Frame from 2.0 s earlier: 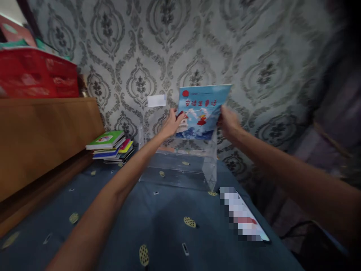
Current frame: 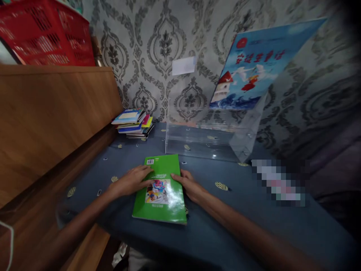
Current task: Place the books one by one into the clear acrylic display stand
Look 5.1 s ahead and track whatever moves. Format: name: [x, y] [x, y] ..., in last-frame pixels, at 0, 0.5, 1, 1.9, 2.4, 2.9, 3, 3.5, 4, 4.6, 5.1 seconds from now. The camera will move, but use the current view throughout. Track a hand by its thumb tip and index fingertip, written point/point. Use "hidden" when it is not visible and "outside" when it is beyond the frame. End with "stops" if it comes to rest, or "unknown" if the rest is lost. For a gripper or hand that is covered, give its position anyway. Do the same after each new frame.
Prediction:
green Journey to the West book: [160, 187] [194, 190] [195, 191] [195, 189] [195, 186] [193, 189] [193, 190] [192, 188] [178, 190] [179, 189] [188, 192]
left hand: [154, 180]/[154, 172] [180, 177]/[181, 168] [173, 171]/[177, 164] [202, 183]/[209, 175] [212, 232]/[234, 239] [179, 172]/[182, 165] [175, 169]/[179, 163] [175, 169]/[179, 163] [194, 181]/[189, 169] [205, 189]/[198, 187] [204, 178]/[199, 183]
right hand: [169, 174]/[170, 172] [198, 178]/[191, 170] [179, 176]/[177, 163] [208, 166]/[200, 157] [208, 168]/[200, 158] [200, 174]/[194, 164] [191, 178]/[185, 167] [189, 211]/[182, 193] [196, 222]/[186, 219] [228, 162]/[219, 162] [233, 163]/[221, 161]

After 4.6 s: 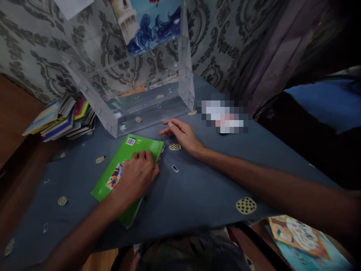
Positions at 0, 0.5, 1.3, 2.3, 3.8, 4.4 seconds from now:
green Journey to the West book: [127, 177] [132, 178] [128, 175] [131, 167] [129, 176] [141, 203]
left hand: [154, 162]/[149, 162] [146, 153]/[147, 158] [144, 174]/[144, 158] [137, 200]/[147, 183] [123, 157]/[122, 143] [134, 182]/[135, 162]
right hand: [166, 121]/[162, 125] [168, 121]/[161, 123] [153, 146]/[148, 146] [147, 161]/[141, 152] [144, 193]/[135, 165] [159, 241]/[150, 223]

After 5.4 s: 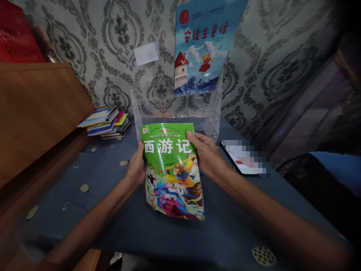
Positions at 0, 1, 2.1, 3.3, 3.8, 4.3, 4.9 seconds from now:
green Journey to the West book: [171, 169] [170, 182] [162, 183] [165, 183] [168, 180] stops
left hand: [142, 140]/[152, 141] [157, 160]/[160, 152] [193, 175]/[188, 170] [177, 184]/[177, 172] [171, 225]/[179, 193] [172, 211]/[175, 203] [178, 219]/[180, 201]
right hand: [185, 132]/[182, 141] [169, 163]/[168, 151] [199, 153]/[192, 153] [192, 161]/[186, 164] [179, 161]/[173, 154] [186, 182]/[178, 171] [188, 214]/[182, 182]

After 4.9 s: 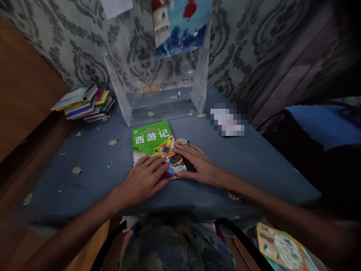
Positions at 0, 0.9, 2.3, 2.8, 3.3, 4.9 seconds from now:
green Journey to the West book: [157, 151] [156, 153] [157, 156] [157, 156] [166, 139] [168, 129]
left hand: [168, 179]/[169, 165] [145, 137]/[147, 128] [142, 157]/[138, 142] [140, 140]/[142, 141] [146, 116]/[149, 117] unknown
right hand: [177, 174]/[171, 149] [177, 173]/[170, 151] [166, 149]/[164, 136] [169, 148]/[167, 135] [188, 116]/[175, 122] [195, 106]/[176, 119]

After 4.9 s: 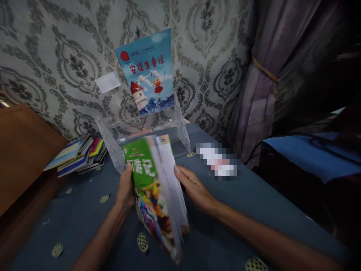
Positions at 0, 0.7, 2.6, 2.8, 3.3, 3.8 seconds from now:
green Journey to the West book: [153, 192] [151, 175] [156, 99] stops
right hand: [174, 168]/[161, 176] [170, 178]/[163, 165] [176, 94]/[175, 87] [176, 95]/[174, 92] [176, 97]/[172, 97] [175, 98]/[173, 98]

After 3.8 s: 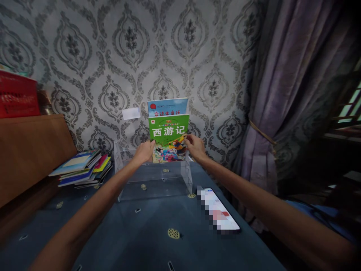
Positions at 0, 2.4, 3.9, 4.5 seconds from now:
blue book with cream text panel: [73, 164] [73, 164] [64, 235] [134, 237]
left hand: [153, 141]/[152, 147] [142, 152]/[140, 141] outside/[65, 250] [81, 259]/[112, 249]
right hand: [184, 139]/[182, 139] [184, 140]/[184, 137] [157, 224]/[153, 222] [173, 215]/[166, 211]

